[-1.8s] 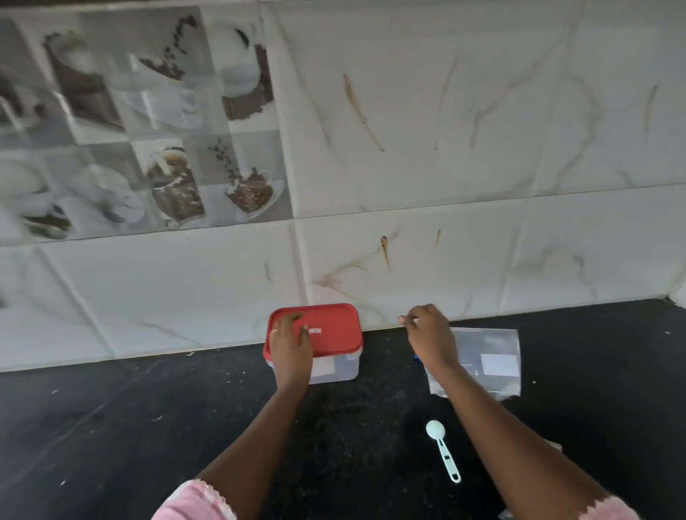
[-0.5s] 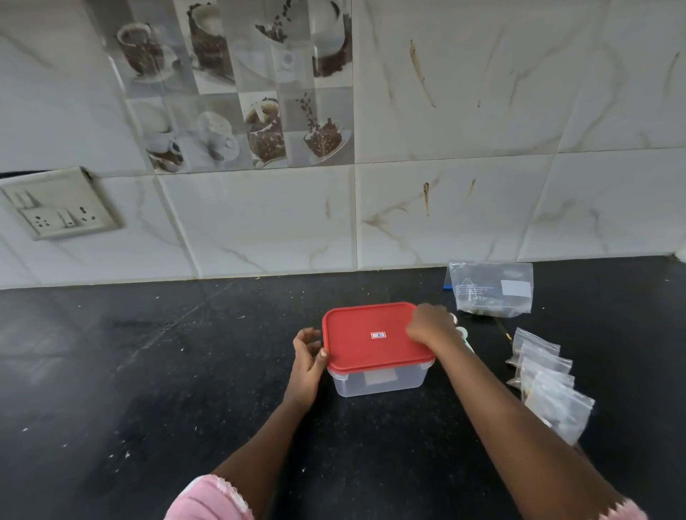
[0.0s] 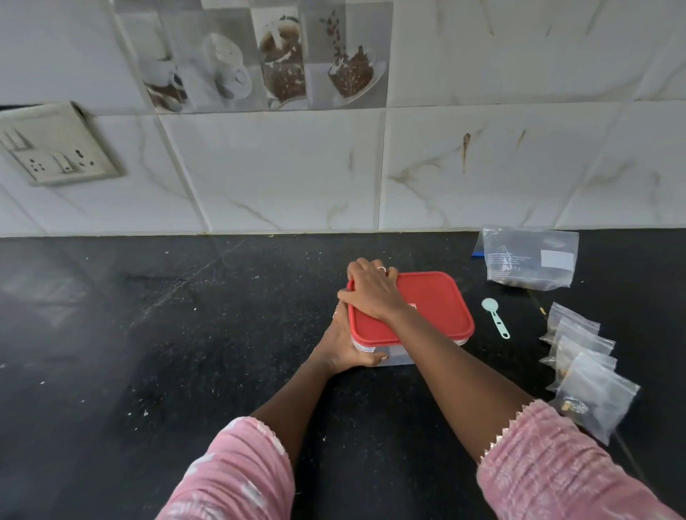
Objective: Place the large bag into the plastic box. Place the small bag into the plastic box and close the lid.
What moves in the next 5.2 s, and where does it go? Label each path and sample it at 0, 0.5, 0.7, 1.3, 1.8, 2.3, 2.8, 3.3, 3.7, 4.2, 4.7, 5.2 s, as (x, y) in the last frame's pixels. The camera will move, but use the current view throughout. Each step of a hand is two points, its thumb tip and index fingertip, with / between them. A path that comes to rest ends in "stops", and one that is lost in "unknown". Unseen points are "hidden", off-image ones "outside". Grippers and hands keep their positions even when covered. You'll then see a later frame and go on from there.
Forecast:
clear plastic box: (399, 347) (397, 335) (406, 321) (402, 331) stops
red plastic lid: (411, 309) (415, 295) (464, 270) (463, 209) (401, 251) (403, 269) (393, 269) stops
large clear zip bag: (528, 258) (528, 258) (528, 258) (528, 258) (528, 258) (528, 258) (526, 259) (514, 231) (441, 259) (408, 303) (407, 316) (400, 315)
left hand: (389, 359)/(359, 287) (388, 357)/(362, 289) (391, 361)/(368, 293) (369, 223)/(367, 224) (364, 255)/(361, 255) (372, 259)/(366, 257) (510, 236)/(469, 238) (476, 208)/(467, 215) (400, 245)/(401, 255) (388, 312)/(355, 278) (375, 306)/(369, 298) (386, 315)/(393, 285)
right hand: (340, 289)/(351, 282) (360, 252)/(369, 246) (440, 209)/(449, 203) (497, 188)/(503, 162) (435, 248)/(432, 247) (443, 259)/(440, 263) (557, 242)/(573, 243) (539, 219)/(547, 222) (466, 232)/(474, 237) (436, 299)/(462, 261) (426, 315)/(432, 263) (410, 314)/(411, 260)

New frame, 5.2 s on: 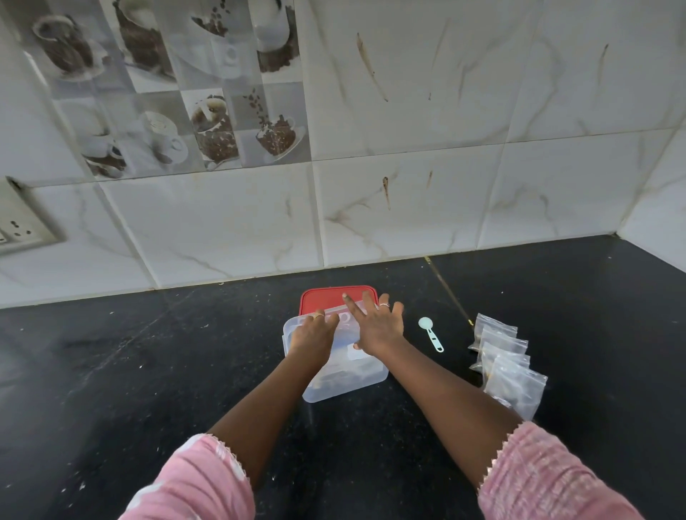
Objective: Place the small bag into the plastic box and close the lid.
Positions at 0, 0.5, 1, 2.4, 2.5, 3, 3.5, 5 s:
bunch of small zip bags: (513, 383) (513, 383) (510, 391) (368, 348) stops
bunch of small zip bags: (496, 338) (496, 338) (496, 338) (496, 338) (496, 338) (493, 354) (494, 336) (358, 357)
left hand: (329, 344)/(334, 315) (467, 335)/(466, 330) (501, 351)/(498, 352) (361, 296)/(369, 294) (392, 296)/(400, 288) (484, 314)/(473, 307) (473, 294)/(471, 298) (304, 301)/(303, 301)
right hand: (352, 341)/(347, 290) (488, 332)/(497, 334) (526, 379)/(530, 381) (391, 299)/(385, 302) (429, 294)/(422, 296) (510, 342)/(510, 338) (511, 320)/(502, 321) (376, 294)/(374, 297)

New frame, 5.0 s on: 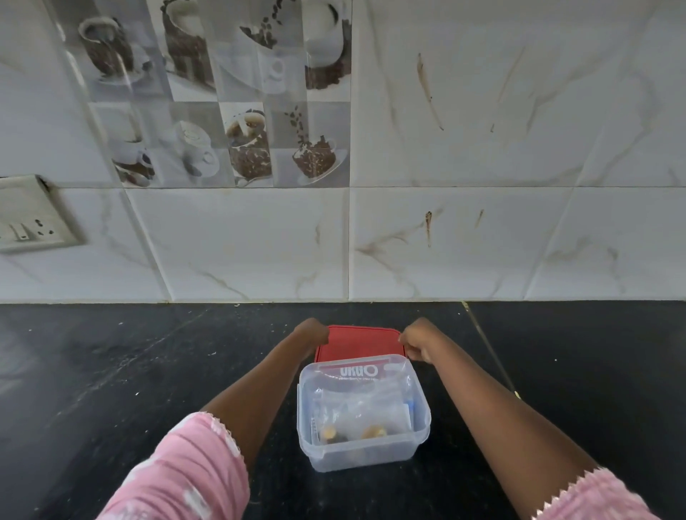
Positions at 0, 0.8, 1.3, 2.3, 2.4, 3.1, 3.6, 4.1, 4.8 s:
clear plastic box: (362, 415) (362, 415) (362, 415) (362, 415) (362, 415) (367, 408) (368, 405) (372, 418) (377, 345)
red plastic lid: (360, 344) (358, 321) (360, 360) (364, 367) (366, 363) (368, 360) (366, 360) (371, 368) (373, 319)
left hand: (323, 341)/(321, 338) (303, 303)/(305, 312) (309, 376)/(304, 368) (312, 386)/(307, 376) (315, 378)/(310, 369) (316, 329)/(318, 347) (318, 332)/(315, 345) (315, 342)/(312, 355) (331, 292)/(329, 308)
right hand: (404, 343)/(402, 347) (405, 314)/(404, 305) (410, 354)/(414, 356) (418, 372)/(409, 369) (421, 369)/(411, 368) (415, 327)/(408, 345) (416, 331)/(414, 346) (427, 344)/(426, 364) (423, 294)/(423, 310)

